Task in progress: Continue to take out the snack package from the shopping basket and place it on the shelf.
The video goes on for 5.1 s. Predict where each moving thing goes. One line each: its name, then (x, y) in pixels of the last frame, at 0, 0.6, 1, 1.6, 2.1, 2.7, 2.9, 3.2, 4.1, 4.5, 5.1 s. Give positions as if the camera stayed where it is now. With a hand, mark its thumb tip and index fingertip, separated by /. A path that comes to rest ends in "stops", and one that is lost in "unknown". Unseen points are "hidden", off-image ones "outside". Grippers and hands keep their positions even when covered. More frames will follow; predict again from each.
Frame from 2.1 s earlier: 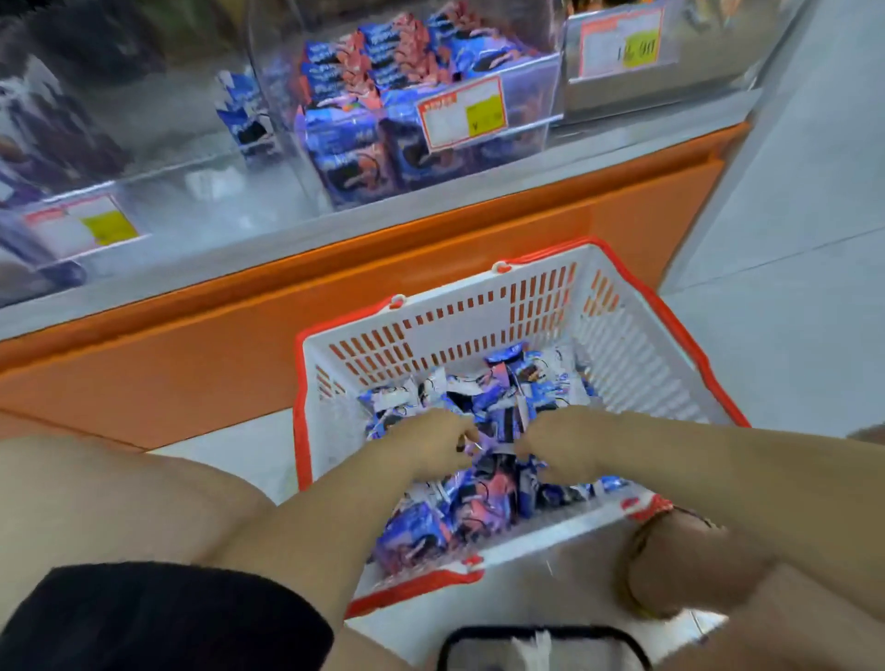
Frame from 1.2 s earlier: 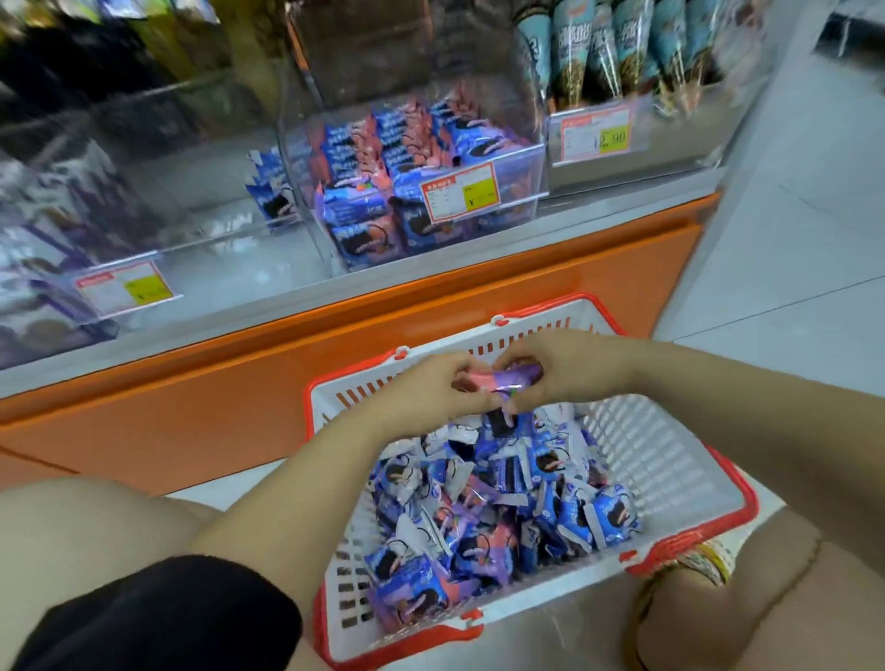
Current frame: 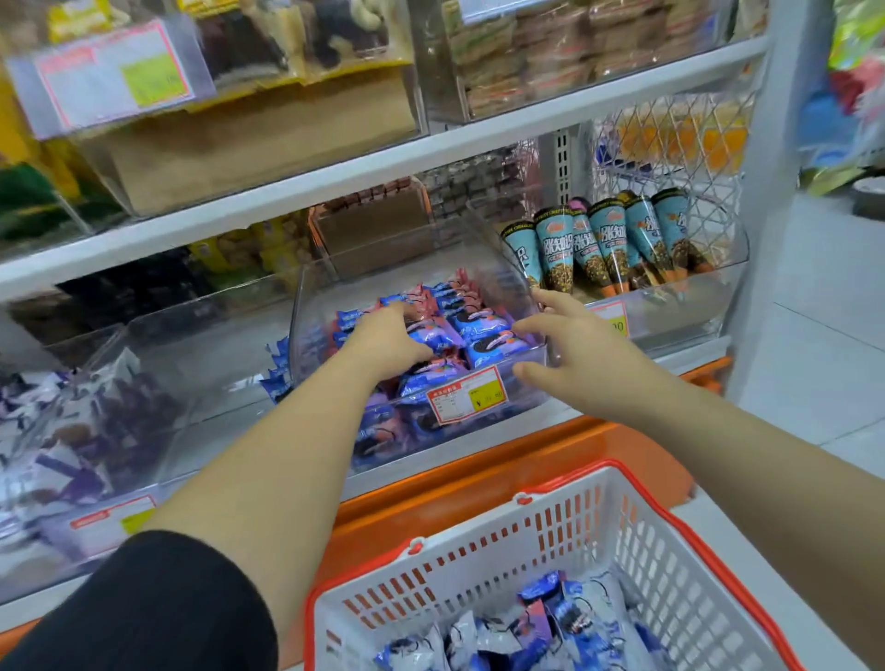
blue and pink snack packet: (436, 333) (445, 346) (427, 351) stops
blue and pink snack packet: outside outside outside outside outside (499, 613) (503, 558) (520, 464) (380, 331) (387, 358) (373, 364)
left hand: (429, 355)/(414, 318) (442, 344)/(439, 332) (423, 357)/(430, 350) outside outside (467, 579)/(479, 572) (460, 526)/(477, 517) (474, 464)/(474, 444) (376, 345)/(369, 303) (364, 376)/(384, 339) (407, 364)/(399, 342)
right hand: (514, 370)/(511, 330) (505, 371)/(505, 332) (513, 391)/(503, 353) outside outside (552, 617)/(488, 520) (526, 625)/(475, 497) (513, 502)/(511, 435) (482, 414)/(476, 360) (480, 415)/(473, 356) (484, 424)/(475, 355)

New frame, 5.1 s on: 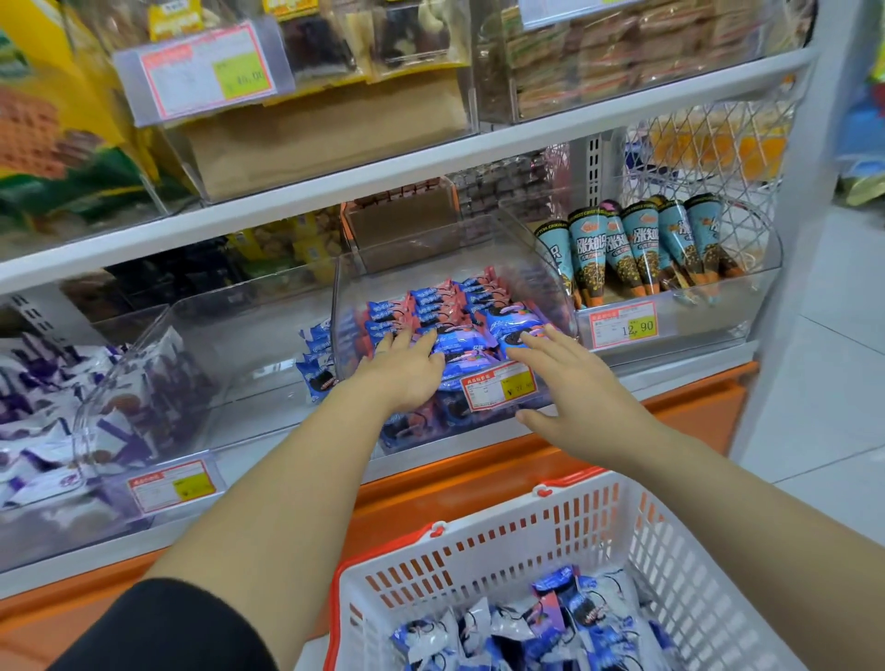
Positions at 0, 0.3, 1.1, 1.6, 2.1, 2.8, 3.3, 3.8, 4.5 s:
blue and pink snack packet: hidden hidden hidden outside (546, 538) (401, 302) (391, 296) (393, 329) (386, 344)
left hand: (437, 354)/(428, 333) (485, 391)/(498, 371) outside outside (579, 528)/(548, 474) (389, 323)/(380, 301) (351, 341)/(352, 315) stops
right hand: (512, 413)/(505, 347) (555, 442)/(535, 410) outside outside (557, 590)/(528, 484) (394, 308)/(402, 303) (385, 292)/(417, 288) (388, 324)/(398, 303) (392, 357)/(385, 338)

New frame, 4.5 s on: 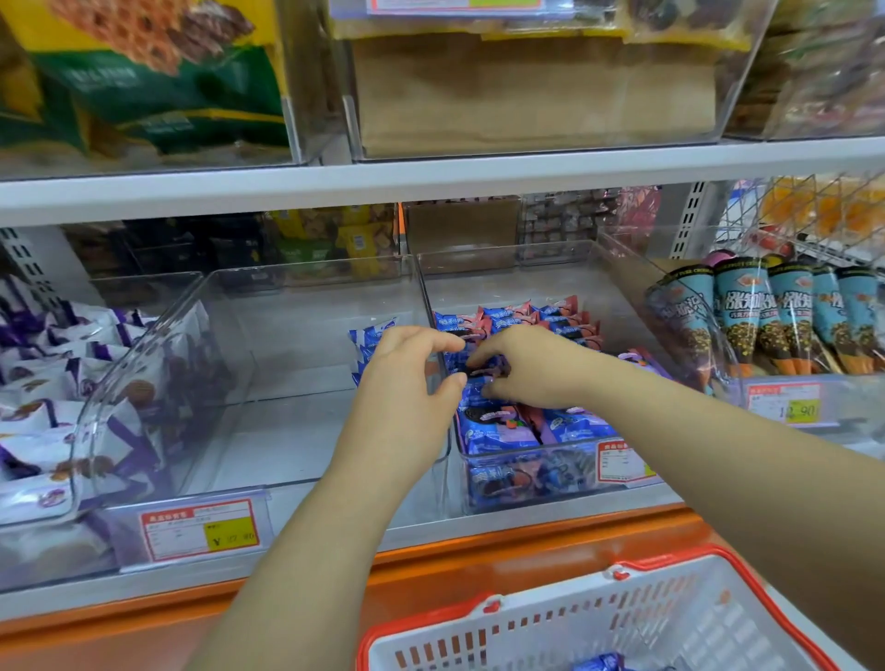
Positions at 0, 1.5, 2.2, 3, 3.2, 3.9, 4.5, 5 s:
blue and pink snack packet: hidden outside outside (607, 434) (577, 391) (524, 338) (526, 351) (538, 346)
left hand: (460, 370)/(466, 341) outside outside (602, 453)/(586, 434) (568, 398)/(559, 384) (461, 385)/(466, 345) (460, 401)/(474, 361) outside
right hand: (480, 388)/(466, 362) outside outside (681, 478)/(684, 448) (602, 482)/(604, 354) (545, 357)/(529, 321) (553, 356)/(522, 336) outside

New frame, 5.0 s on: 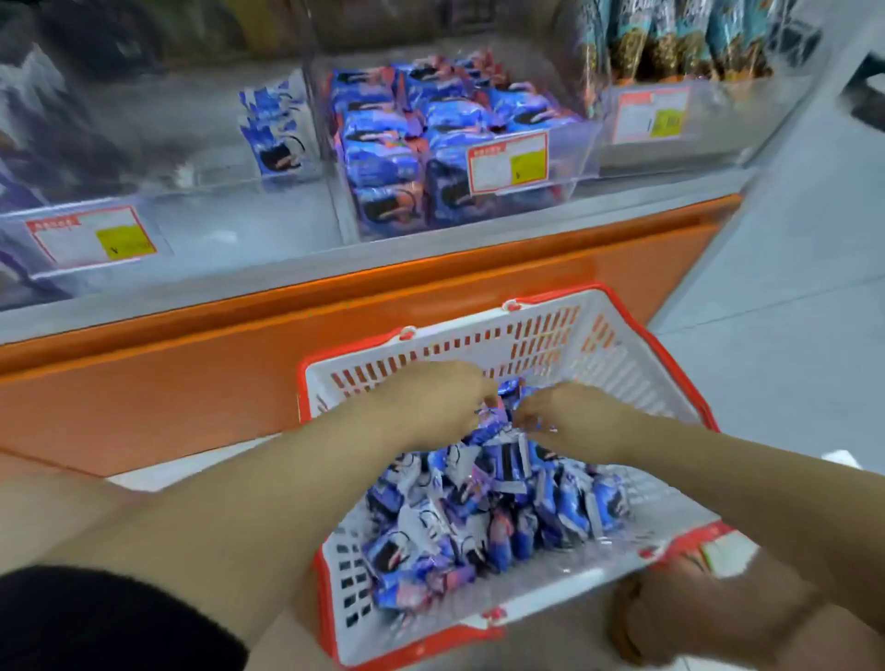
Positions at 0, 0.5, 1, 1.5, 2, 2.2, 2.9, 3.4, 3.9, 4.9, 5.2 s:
blue and pink snack packet: hidden (471, 499) (485, 479) (506, 275) (465, 115) (470, 57) (490, 86) (497, 84) (505, 81) stops
blue and pink snack packet: hidden hidden hidden hidden hidden hidden hidden hidden hidden (471, 500) (493, 454)
left hand: (476, 411)/(493, 399) (415, 509)/(429, 511) (452, 484)/(455, 477) (505, 260)/(501, 230) (475, 89)/(455, 91) (393, 47)/(384, 12) (358, 102)/(365, 70) (368, 115)/(385, 91) (467, 402)/(479, 389) (433, 496)/(458, 454) (471, 467)/(472, 429)
right hand: (529, 431)/(516, 429) (519, 520)/(500, 526) (505, 477)/(505, 481) (545, 262)/(549, 271) (480, 177)/(478, 90) (496, 97)/(485, 27) (521, 91)/(500, 67) (482, 106)/(458, 92) (532, 417)/(517, 416) (472, 526)/(488, 516) (505, 486)/(531, 473)

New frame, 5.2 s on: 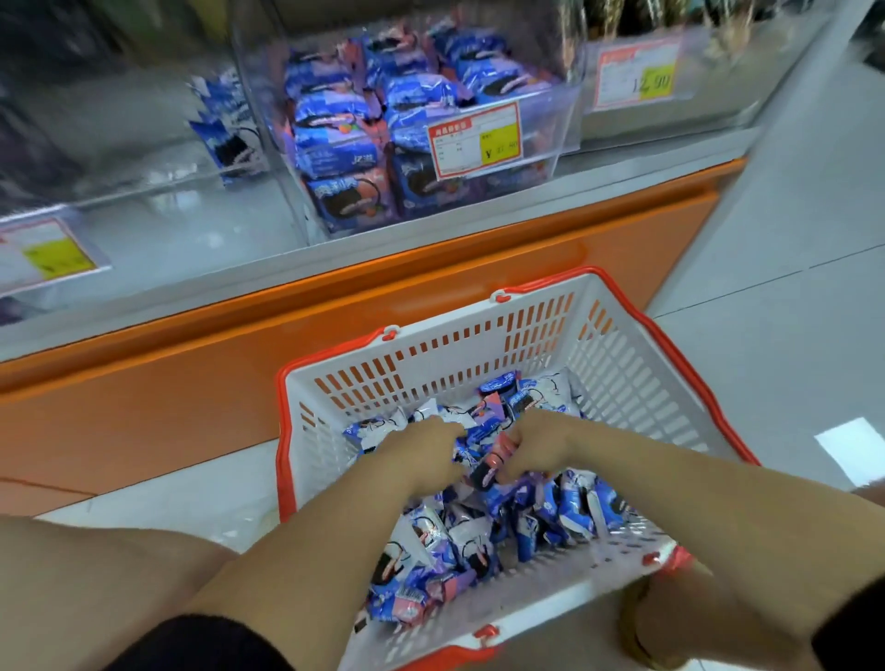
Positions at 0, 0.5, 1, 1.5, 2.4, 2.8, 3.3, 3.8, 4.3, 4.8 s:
blue and pink snack packet: (485, 454) (468, 234) (405, 87) (340, 15) (306, 44) stops
blue and pink snack packet: hidden hidden hidden hidden hidden hidden hidden (464, 573) (485, 395) (497, 168)
left hand: (465, 467)/(465, 426) (449, 238)/(443, 195) (359, 27)/(331, 11) (254, 38)/(247, 8) (267, 59)/(255, 10) (454, 326)/(471, 313) (434, 572)/(434, 567) (429, 568)/(419, 568) (478, 389)/(478, 393) (473, 170)/(468, 154)
right hand: (501, 486)/(527, 471) (480, 257)/(475, 248) (395, 125)/(385, 14) (351, 35)/outside (334, 57)/(309, 59) (488, 405)/(475, 404) (539, 563)/(537, 559) (534, 552)/(533, 540) (533, 387)/(501, 365) (482, 154)/(467, 143)

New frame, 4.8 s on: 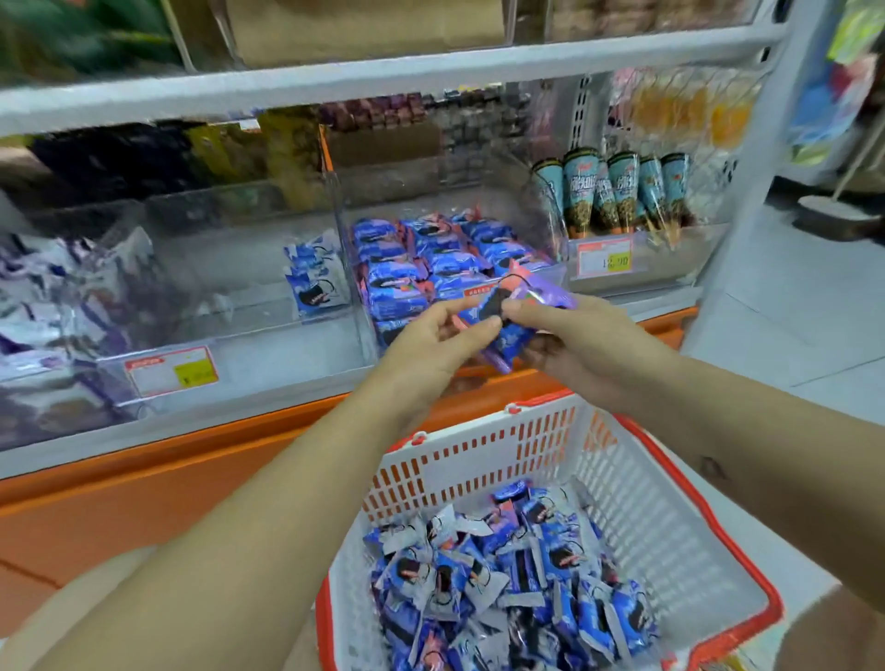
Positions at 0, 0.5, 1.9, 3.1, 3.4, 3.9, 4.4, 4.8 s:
blue and pink snack packet: (509, 313) (440, 239) (422, 225) stops
blue and pink snack packet: hidden hidden hidden hidden outside (483, 462) (475, 241) (458, 206)
left hand: (498, 323)/(493, 310) (432, 229)/(423, 231) (378, 273)/(375, 235) outside/(448, 634) outside/(439, 649) (491, 455)/(501, 403) (399, 224)/(411, 197) (376, 246)/(382, 224)
right hand: (505, 315)/(493, 306) (437, 271)/(441, 178) (439, 251)/(415, 235) (560, 619)/(553, 610) (546, 605)/(532, 587) (504, 492)/(471, 420) (490, 268)/(480, 215) (488, 213)/(469, 179)

